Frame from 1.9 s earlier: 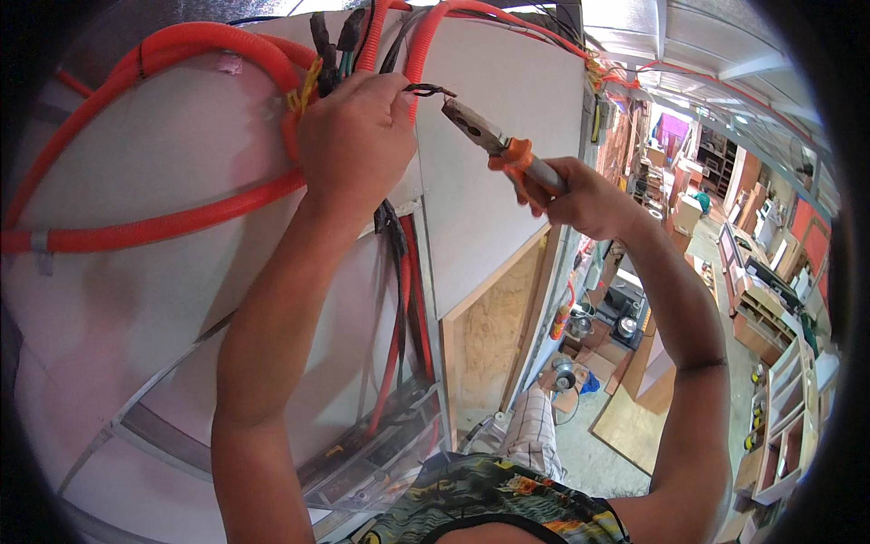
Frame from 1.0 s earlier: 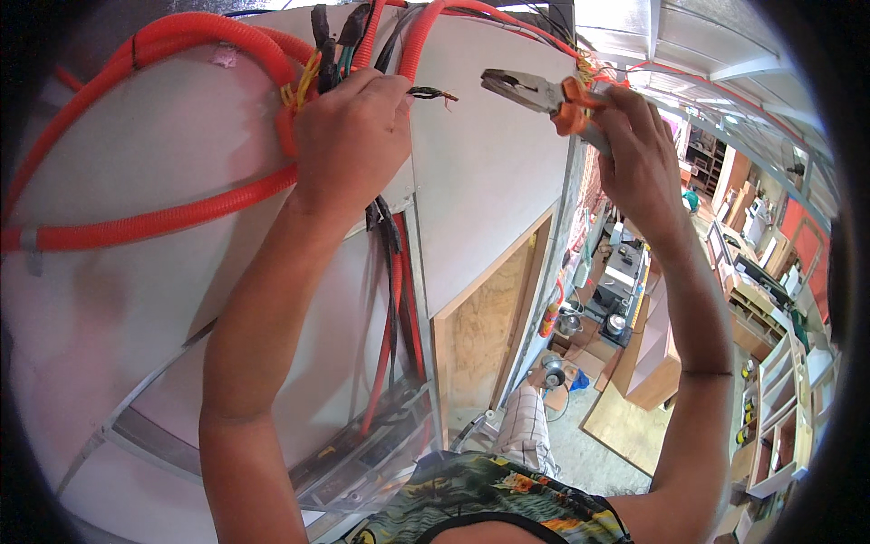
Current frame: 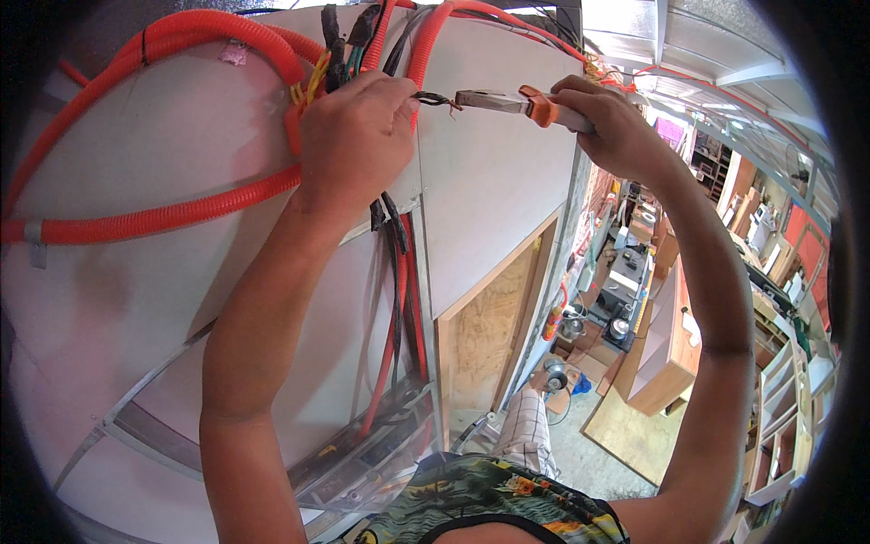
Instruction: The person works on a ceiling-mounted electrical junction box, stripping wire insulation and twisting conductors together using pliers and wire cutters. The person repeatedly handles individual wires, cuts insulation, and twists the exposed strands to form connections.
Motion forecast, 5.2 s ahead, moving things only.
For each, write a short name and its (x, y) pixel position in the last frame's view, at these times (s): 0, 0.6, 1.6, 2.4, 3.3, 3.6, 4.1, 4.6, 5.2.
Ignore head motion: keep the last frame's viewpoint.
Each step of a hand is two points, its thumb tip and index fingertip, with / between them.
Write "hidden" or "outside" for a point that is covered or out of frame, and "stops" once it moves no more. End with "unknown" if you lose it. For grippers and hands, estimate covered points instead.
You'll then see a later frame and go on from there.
orange and grey pliers: (537, 107) (524, 159) (535, 109) (530, 122) (518, 157) (529, 153) (534, 120) (528, 129) (521, 152)
left hand: (407, 97)/(409, 85) (404, 93)/(402, 83) (409, 95)/(405, 86) (409, 98)/(407, 87) (406, 106)/(406, 102) (406, 103)/(408, 98) (407, 104)/(407, 97) (409, 102)/(408, 96) (401, 110)/(405, 104)
right hand: (580, 127)/(552, 108) (567, 207)/(539, 186) (586, 143)/(580, 114) (574, 156)/(566, 141) (588, 185)/(582, 208) (577, 198)/(550, 194) (567, 142)/(576, 111) (565, 157)/(562, 132) (583, 191)/(572, 193)

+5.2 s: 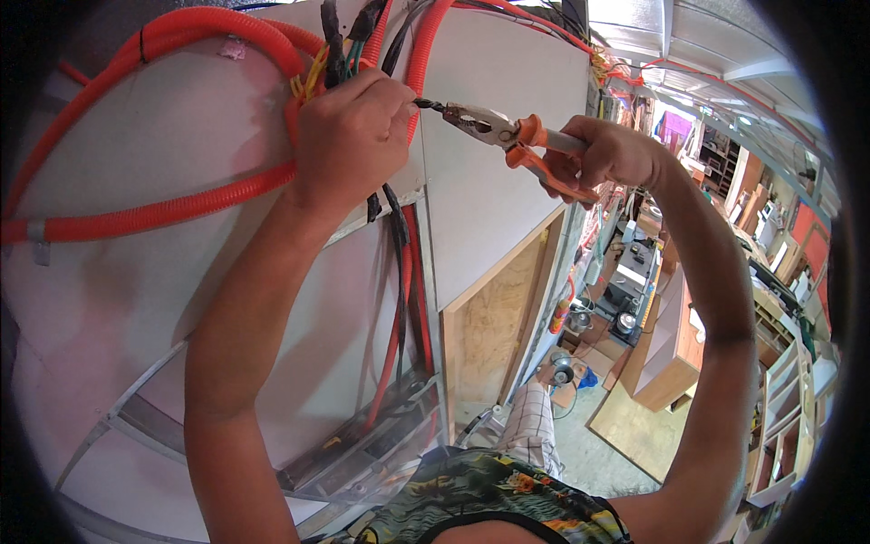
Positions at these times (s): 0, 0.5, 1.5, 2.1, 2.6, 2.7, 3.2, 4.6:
orange and grey pliers: (525, 143) (555, 127) (530, 127) (531, 146) (551, 94) (546, 99) (538, 101) (565, 102)
right hand: (588, 183)/(578, 185) (595, 158)/(578, 130) (564, 153)/(561, 143) (586, 191)/(570, 195) (601, 108)/(597, 74) (593, 107)/(590, 73) (576, 110)/(579, 86) (609, 112)/(609, 83)

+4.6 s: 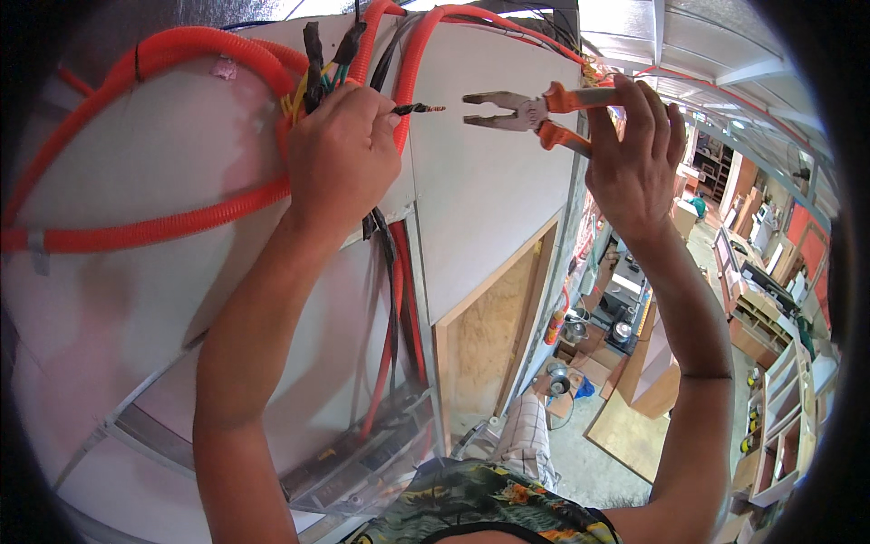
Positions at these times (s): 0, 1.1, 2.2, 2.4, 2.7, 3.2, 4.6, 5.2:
orange and grey pliers: (552, 116) (527, 115) (573, 119) (553, 125) (534, 120) (532, 120) (619, 281) (520, 415)
left hand: (384, 110)/(380, 112) (381, 111)/(384, 110) (382, 120)/(385, 115) (383, 117)/(387, 110) (381, 119)/(387, 113) (382, 119)/(387, 113) (366, 135)/(379, 116) (407, 444)/(399, 441)
right hand: (596, 125)/(596, 96) (564, 126)/(572, 113) (613, 139)/(595, 111) (596, 135)/(594, 105) (580, 128)/(580, 102) (575, 132)/(580, 110) (615, 326)/(602, 288) (531, 431)/(524, 427)

